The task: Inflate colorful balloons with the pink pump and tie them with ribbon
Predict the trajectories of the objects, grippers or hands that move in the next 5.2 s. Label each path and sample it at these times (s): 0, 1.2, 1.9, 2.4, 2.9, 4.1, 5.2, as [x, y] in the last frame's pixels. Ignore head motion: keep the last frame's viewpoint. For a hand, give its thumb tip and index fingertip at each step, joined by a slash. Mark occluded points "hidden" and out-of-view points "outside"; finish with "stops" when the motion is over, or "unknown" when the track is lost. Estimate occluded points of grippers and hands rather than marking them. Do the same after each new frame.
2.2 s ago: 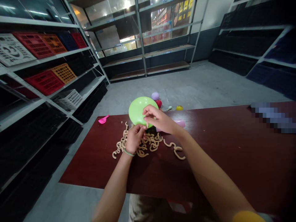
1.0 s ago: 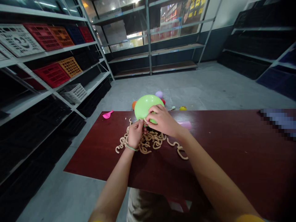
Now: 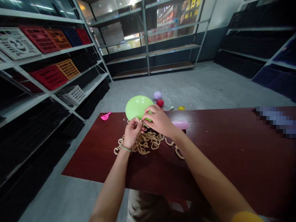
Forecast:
green balloon: [138, 108] [144, 108] [142, 107] [103, 68] [94, 108] [94, 108] hidden
pink balloon: [105, 117] [105, 117] [105, 117] [105, 117] [105, 117] [105, 119] [163, 130]
beige curly ribbon: [139, 121] [137, 122] [135, 119] [129, 105] [137, 113] stops
left hand: [144, 122]/[141, 124] [141, 122]/[138, 123] [135, 119]/[134, 121] [143, 121]/[140, 111] [119, 117]/[120, 115] [105, 120]/[107, 120] [155, 123]/[157, 124]
right hand: [144, 120]/[144, 121] [144, 120]/[144, 121] [147, 119]/[146, 119] [157, 113]/[158, 115] [152, 118]/[153, 120] [142, 127]/[143, 129] [167, 130]/[166, 132]

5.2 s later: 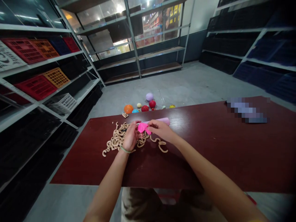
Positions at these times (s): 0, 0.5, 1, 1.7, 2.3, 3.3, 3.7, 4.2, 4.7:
pink balloon: [143, 128] [148, 125] [147, 130] [127, 120] [111, 123] [112, 121] [110, 122] stops
pink hand pump: [158, 123] [158, 123] [158, 123] [148, 125] [149, 122] [143, 128] stops
left hand: [137, 122]/[141, 123] [148, 130]/[150, 130] [150, 134]/[150, 139] [131, 122]/[133, 119] [109, 122]/[110, 119] [110, 120]/[113, 118] [111, 121]/[110, 118] [111, 121]/[110, 118] [115, 119]/[114, 117]
right hand: [148, 128]/[148, 129] [150, 123]/[150, 124] [148, 126]/[148, 127] [153, 125]/[151, 118] [156, 128]/[154, 119] [149, 133]/[146, 123] stops

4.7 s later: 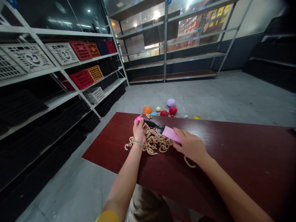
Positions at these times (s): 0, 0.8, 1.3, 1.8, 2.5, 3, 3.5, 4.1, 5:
pink balloon: [138, 120] [140, 119] [128, 125] [116, 119] [117, 124] [120, 112] [133, 112] [120, 112] [133, 109]
pink hand pump: [169, 133] [168, 134] [163, 138] [164, 137] [171, 135] [167, 136] [168, 136] [168, 135] [170, 134]
left hand: [143, 118]/[142, 116] [140, 118]/[148, 118] [131, 119]/[136, 124] [127, 119]/[130, 122] [128, 121]/[129, 124] [133, 113]/[135, 118] [145, 114]/[147, 120] [136, 111]/[138, 115] [147, 116]/[149, 120]
right hand: [176, 140]/[174, 129] [174, 141]/[173, 131] [169, 144]/[167, 134] [170, 144]/[172, 134] [177, 140]/[177, 131] [171, 142]/[173, 133] [171, 141]/[173, 133] [170, 140]/[173, 133] [174, 140]/[176, 132]

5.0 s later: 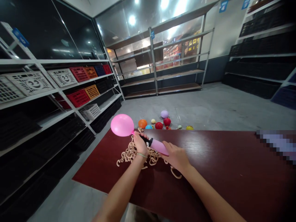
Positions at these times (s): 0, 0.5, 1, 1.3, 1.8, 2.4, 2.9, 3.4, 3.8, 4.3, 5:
pink balloon: [123, 125] [103, 131] [117, 130] [102, 129] [113, 136] [119, 125] [107, 140] [108, 140] [111, 133] [111, 138] [112, 145]
pink hand pump: [158, 146] [156, 148] [157, 146] [156, 146] [155, 147] [159, 145] [162, 142] [164, 140] [158, 145] [180, 150] [183, 176]
left hand: [136, 130]/[138, 134] [120, 125]/[120, 128] [131, 129]/[131, 132] [120, 124]/[120, 127] [126, 129]/[126, 132] [138, 130]/[140, 134] [125, 134]/[128, 137] [124, 133]/[129, 136] [131, 134]/[135, 139] [130, 134]/[131, 138] [129, 140]/[129, 145]
right hand: [162, 152]/[163, 144] [160, 152]/[162, 144] [161, 152]/[162, 143] [160, 151]/[161, 142] [159, 153]/[160, 143] [163, 150]/[164, 141] [170, 146]/[167, 137] [173, 143]/[171, 135] [167, 148]/[164, 139] [189, 155]/[186, 145] [196, 190]/[189, 170]

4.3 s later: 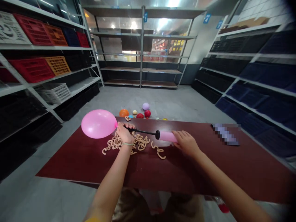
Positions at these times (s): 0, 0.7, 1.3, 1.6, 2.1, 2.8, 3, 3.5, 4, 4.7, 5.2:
pink balloon: [99, 124] [102, 131] [95, 126] [97, 128] [91, 132] [104, 126] [84, 112] [95, 110] [120, 103] [128, 106] [161, 115]
pink hand pump: [166, 136] [168, 155] [157, 146] [153, 143] [161, 143] [145, 130] [147, 131] [149, 132] [148, 132] [153, 133] [153, 133]
left hand: [122, 121]/[123, 125] [121, 126]/[122, 132] [120, 125]/[121, 131] [122, 126]/[122, 132] [115, 122]/[116, 127] [124, 117]/[126, 121] [112, 119]/[115, 122] [116, 117]/[119, 122] [134, 120]/[136, 129] [141, 124]/[139, 133] [151, 134]/[149, 136]
right hand: [172, 140]/[171, 132] [177, 165]/[174, 151] [167, 155]/[166, 142] [161, 150]/[161, 139] [168, 150]/[167, 138] [151, 134]/[150, 125] [155, 133]/[153, 125] [157, 134]/[154, 127] [155, 137]/[154, 128] [158, 132]/[156, 124] [155, 134]/[149, 127]

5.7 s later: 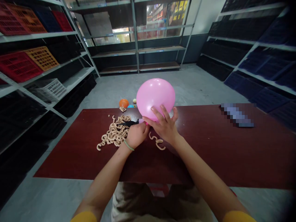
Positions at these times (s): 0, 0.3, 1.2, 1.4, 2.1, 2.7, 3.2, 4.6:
pink balloon: [155, 99] [158, 99] [173, 101] [173, 100] [90, 106] [98, 99] [133, 102] [150, 131]
beige curly ribbon: [123, 109] [123, 109] [123, 109] [123, 109] [119, 109] [126, 112] [141, 114] [128, 113]
left hand: [149, 125]/[146, 131] [149, 123]/[148, 130] [150, 121]/[149, 124] [151, 122]/[149, 123] [97, 110]/[100, 111] [101, 110]/[105, 111] [121, 113]/[123, 113] [127, 116]/[128, 115]
right hand: [152, 124]/[143, 117] [153, 124]/[145, 117] [159, 119]/[154, 115] [159, 119]/[154, 114] [124, 111]/[123, 111] [126, 107]/[127, 109] [140, 107]/[142, 107] [117, 106]/[125, 108]

